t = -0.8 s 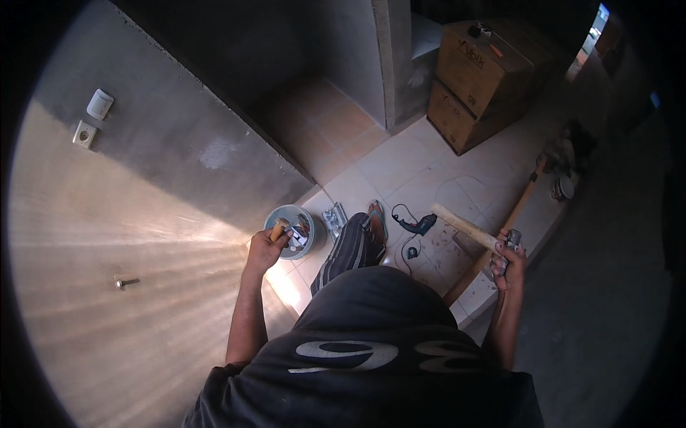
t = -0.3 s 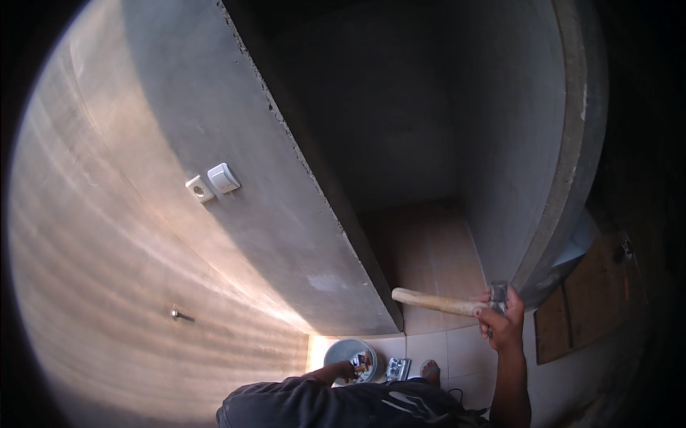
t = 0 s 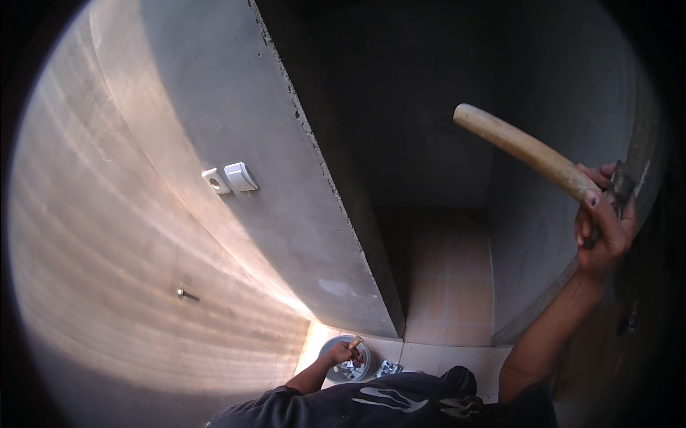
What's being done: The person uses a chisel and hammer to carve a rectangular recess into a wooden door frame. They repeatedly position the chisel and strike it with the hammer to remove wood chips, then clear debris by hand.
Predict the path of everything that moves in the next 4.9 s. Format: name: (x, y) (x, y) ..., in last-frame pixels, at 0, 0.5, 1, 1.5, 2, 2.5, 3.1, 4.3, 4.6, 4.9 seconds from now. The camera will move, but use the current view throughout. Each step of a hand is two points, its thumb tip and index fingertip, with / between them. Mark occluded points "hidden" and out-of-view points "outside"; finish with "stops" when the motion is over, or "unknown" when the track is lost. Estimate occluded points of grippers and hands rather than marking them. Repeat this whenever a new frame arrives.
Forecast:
hammer with wooden handle: (547, 163) (406, 118) (413, 123) (496, 60) (425, 143) (458, 267) hidden hidden hidden hidden
chisel with wooden handle: (353, 346) (353, 413) (405, 408) (410, 412) (403, 417) outside outside outside outside outside
left hand: (357, 354)/(358, 356) (367, 411)/(364, 417) (415, 406)/(414, 412) (422, 409)/(421, 415) (416, 415)/(416, 420) (482, 426)/outside outside outside outside outside
right hand: (590, 194)/(594, 165) (428, 110)/(429, 93) (428, 111)/(426, 94) (528, 78)/(523, 62) (451, 132)/(438, 117) (467, 242)/(465, 249) (418, 288)/(416, 302) (280, 423)/(288, 418) outside outside/(265, 427)

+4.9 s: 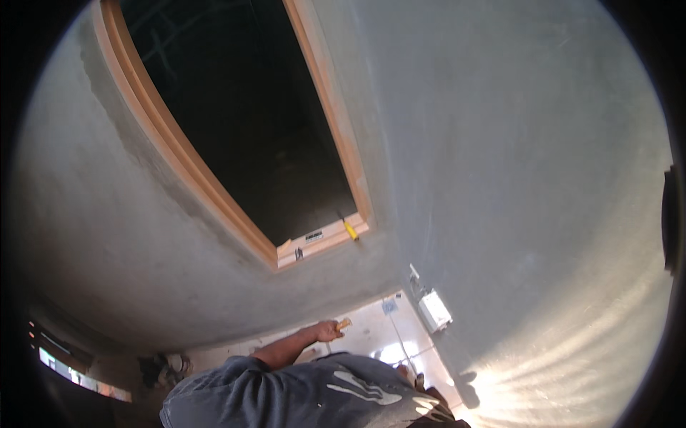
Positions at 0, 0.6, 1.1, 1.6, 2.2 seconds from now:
hammer with wooden handle: hidden (416, 341) (411, 305) (402, 256) (405, 253)
chisel with wooden handle: (342, 325) (324, 316) (339, 247) (325, 162) (264, 101)
left hand: (344, 337)/(336, 332) (329, 321)/(324, 322) (344, 251)/(342, 255) (334, 157)/(331, 161) (252, 96)/(275, 96)
right hand: (415, 370)/(421, 369) (415, 352)/(423, 356) (394, 310)/(404, 307) (402, 266)/(399, 264) (406, 265)/(406, 254)

